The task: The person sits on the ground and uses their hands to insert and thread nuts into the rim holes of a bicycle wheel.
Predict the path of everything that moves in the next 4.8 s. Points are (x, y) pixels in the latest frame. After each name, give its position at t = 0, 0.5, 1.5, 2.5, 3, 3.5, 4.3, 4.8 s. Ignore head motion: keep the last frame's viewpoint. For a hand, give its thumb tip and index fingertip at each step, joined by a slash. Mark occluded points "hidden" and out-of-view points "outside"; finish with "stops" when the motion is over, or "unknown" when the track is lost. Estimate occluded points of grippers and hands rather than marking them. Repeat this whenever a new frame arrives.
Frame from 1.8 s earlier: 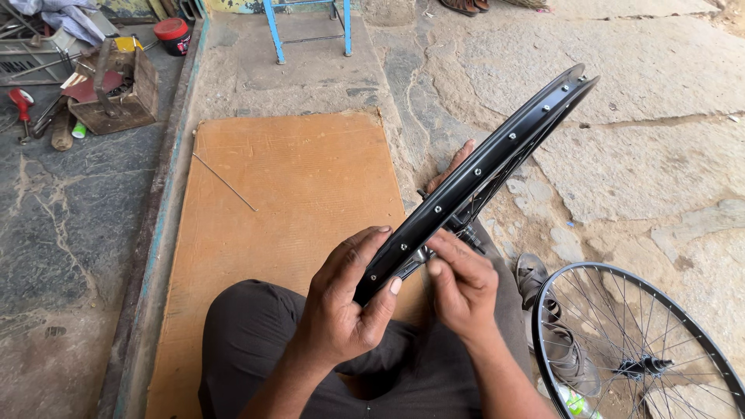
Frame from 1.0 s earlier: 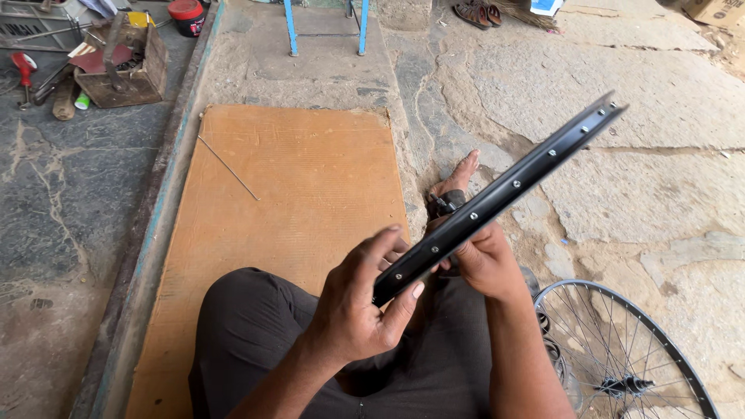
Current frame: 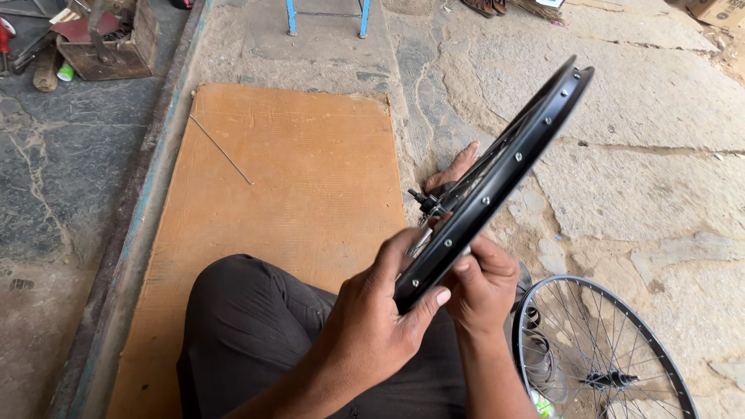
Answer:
black spoked bicycle wheel: (480, 196) (491, 198) (468, 225) (480, 195) (480, 189) (463, 226) (468, 226) (469, 230)
round silver spoke wrench: (421, 242) (423, 246) (452, 243) (468, 232) (475, 226) hidden hidden hidden
left hand: (445, 289)/(422, 232) (454, 295)/(422, 220) (465, 251)/(465, 220) (430, 297)/(439, 213) (447, 293)/(444, 204) (451, 244)/(486, 193) (464, 261)/(490, 230) (460, 264)/(459, 230)
right hand: (462, 263)/(457, 235) (476, 229)/(462, 212) (488, 257)/(476, 230) (470, 232)/(462, 204) (486, 236)/(469, 202) (487, 219)/(467, 226) (503, 249)/(489, 202) (491, 253)/(467, 236)

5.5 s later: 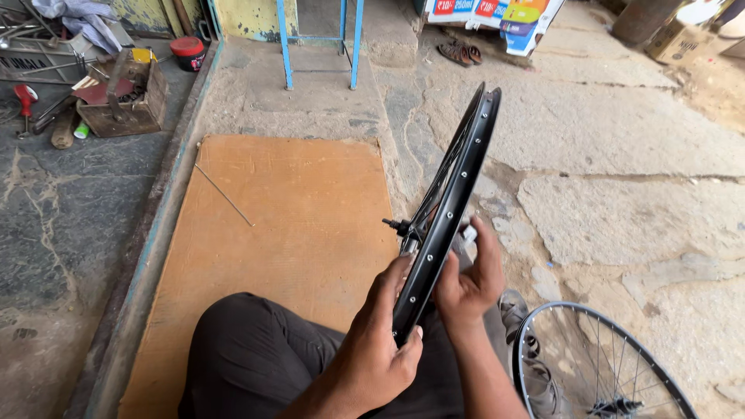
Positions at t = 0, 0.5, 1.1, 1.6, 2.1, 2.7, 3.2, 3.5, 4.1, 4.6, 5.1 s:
black spoked bicycle wheel: (445, 219) (454, 221) (451, 220) (443, 216) (451, 217) (442, 228) (419, 239) (426, 225) (431, 225) (433, 231) (438, 219)
round silver spoke wrench: (468, 233) hidden hidden hidden hidden (298, 247) (298, 247) (307, 241) (327, 228) (401, 325) (415, 283)
left hand: (418, 332)/(403, 258) (429, 330)/(419, 238) (420, 326)/(415, 238) (408, 320)/(408, 233) (414, 328)/(400, 242) (392, 357)/(381, 290) (302, 220)/(301, 212) (315, 257)/(314, 253) (304, 231)/(304, 220) (365, 319)/(361, 291) (381, 338)/(394, 290)
right hand: (452, 245)/(472, 222) (473, 251)/(443, 246) (443, 233)/(431, 235) (412, 245)/(435, 216) (448, 237)/(423, 223) (429, 253)/(436, 232) (415, 285)/(417, 277) (420, 286)/(422, 292) (435, 323)/(454, 282) (387, 337)/(415, 294) (407, 285)/(416, 249)

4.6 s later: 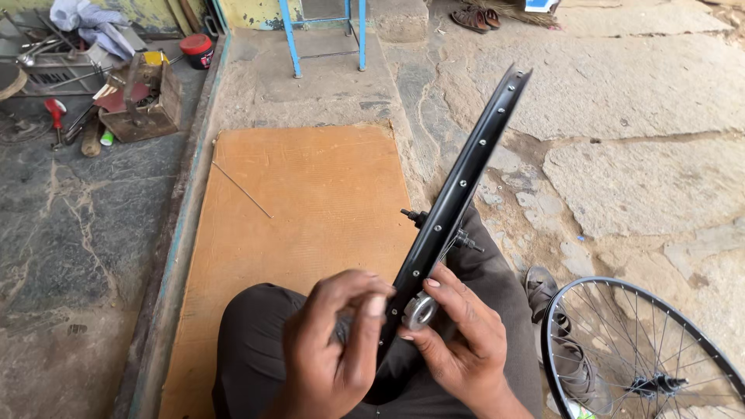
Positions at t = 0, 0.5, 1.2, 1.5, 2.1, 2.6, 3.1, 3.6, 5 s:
black spoked bicycle wheel: (448, 214) (453, 202) (474, 212) (468, 216) (475, 214) (468, 213) (469, 211) (482, 217) (436, 202)
round silver spoke wrench: (420, 311) (434, 267) hidden hidden (448, 261) hidden hidden hidden (373, 201)
left hand: (382, 306)/(376, 279) (401, 324)/(410, 277) (416, 341)/(386, 277) (409, 346)/(384, 282) (440, 320)/(414, 246) (438, 318)/(393, 248) (435, 311)/(387, 246) (468, 321)/(413, 247) (346, 250)/(346, 210)
right hand: (406, 323)/(432, 279) (425, 270)/(433, 233) (470, 260)/(445, 259) (475, 267)/(458, 250) (460, 290)/(463, 260) (454, 276)/(437, 272) (449, 275)/(443, 253) (449, 294)/(452, 256) (392, 192)/(359, 185)

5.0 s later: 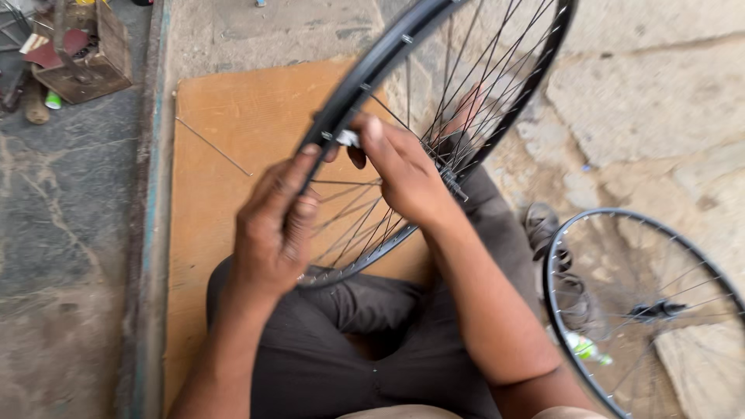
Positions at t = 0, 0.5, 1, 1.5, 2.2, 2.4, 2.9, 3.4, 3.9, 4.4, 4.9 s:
black spoked bicycle wheel: (425, 134) (366, 170) (362, 174) (395, 150) (470, 154) (463, 167) (463, 169) (462, 175) (470, 181) (476, 131) (473, 167)
round silver spoke wrench: (347, 137) (224, 126) (236, 137) (251, 150) (426, 199) (448, 211) (433, 231) (431, 254) (438, 239) (515, 174) (456, 221)
left hand: (316, 202)/(311, 152) (184, 179)/(187, 134) (138, 194)/(135, 156) (207, 195)/(206, 159) (405, 306)/(377, 242) (419, 313)/(394, 259) (416, 308)/(384, 255) (421, 314)/(394, 264) (424, 306)/(405, 245) (413, 258)/(393, 208) (420, 311)/(413, 247)
right hand: (367, 125)/(326, 118) (214, 138)/(231, 123) (150, 162)/(163, 135) (234, 172)/(256, 126) (423, 201)/(435, 194) (454, 209)/(463, 190) (451, 243)/(447, 232) (436, 276)/(441, 256) (462, 272)/(442, 271) (489, 191)/(514, 151) (502, 223)/(458, 213)

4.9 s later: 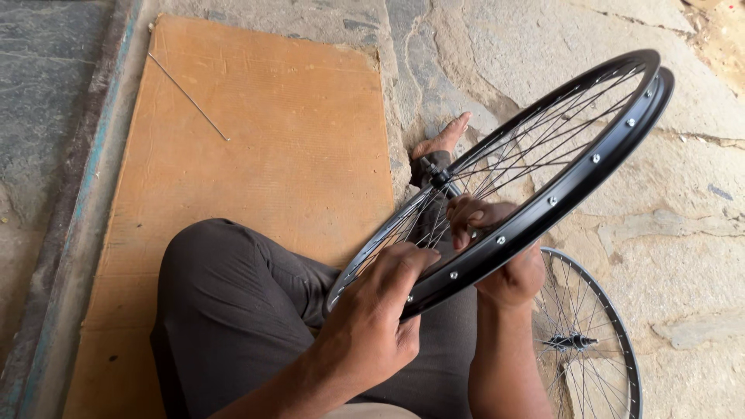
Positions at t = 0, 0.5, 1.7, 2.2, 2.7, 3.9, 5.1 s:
black spoked bicycle wheel: (503, 186) (500, 182) (468, 135) (480, 144) (430, 169) (433, 164) (486, 190)
round silver spoke wrench: (475, 234) (472, 215) (448, 142) (393, 170) (324, 170) (345, 152) hidden
left hand: (418, 317)/(430, 252) (411, 297)/(420, 239) (336, 175)/(366, 128) (367, 196)/(370, 159) (292, 162)/(307, 130) (292, 168)/(311, 172) (471, 294)/(489, 250)
right hand: (520, 245)/(478, 227) (510, 236)/(459, 218) (450, 149)/(463, 133) (385, 176)/(394, 150) (324, 173)/(318, 142) (348, 156)/(360, 143) (466, 203)/(470, 182)

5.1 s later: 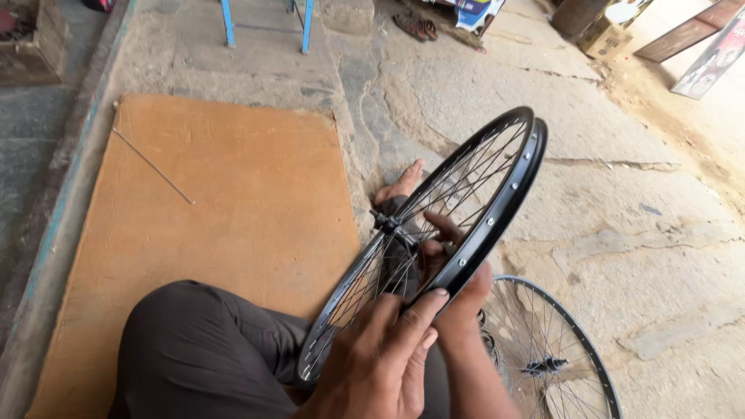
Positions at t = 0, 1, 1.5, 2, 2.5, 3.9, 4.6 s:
black spoked bicycle wheel: (431, 239) (451, 221) (447, 231) (459, 210) (464, 200) (431, 192) (471, 221)
left hand: (427, 335)/(437, 291) (420, 341)/(421, 304) (426, 346)/(425, 316) (363, 316)/(393, 276) (383, 286)/(392, 245) (361, 271)/(368, 229) (412, 333)/(385, 274)
right hand: (418, 251)/(419, 232) (479, 260)/(436, 239) (451, 308)/(430, 293) (437, 273)/(460, 242) (422, 251)/(383, 238) (376, 244)/(353, 232) (443, 274)/(395, 256)

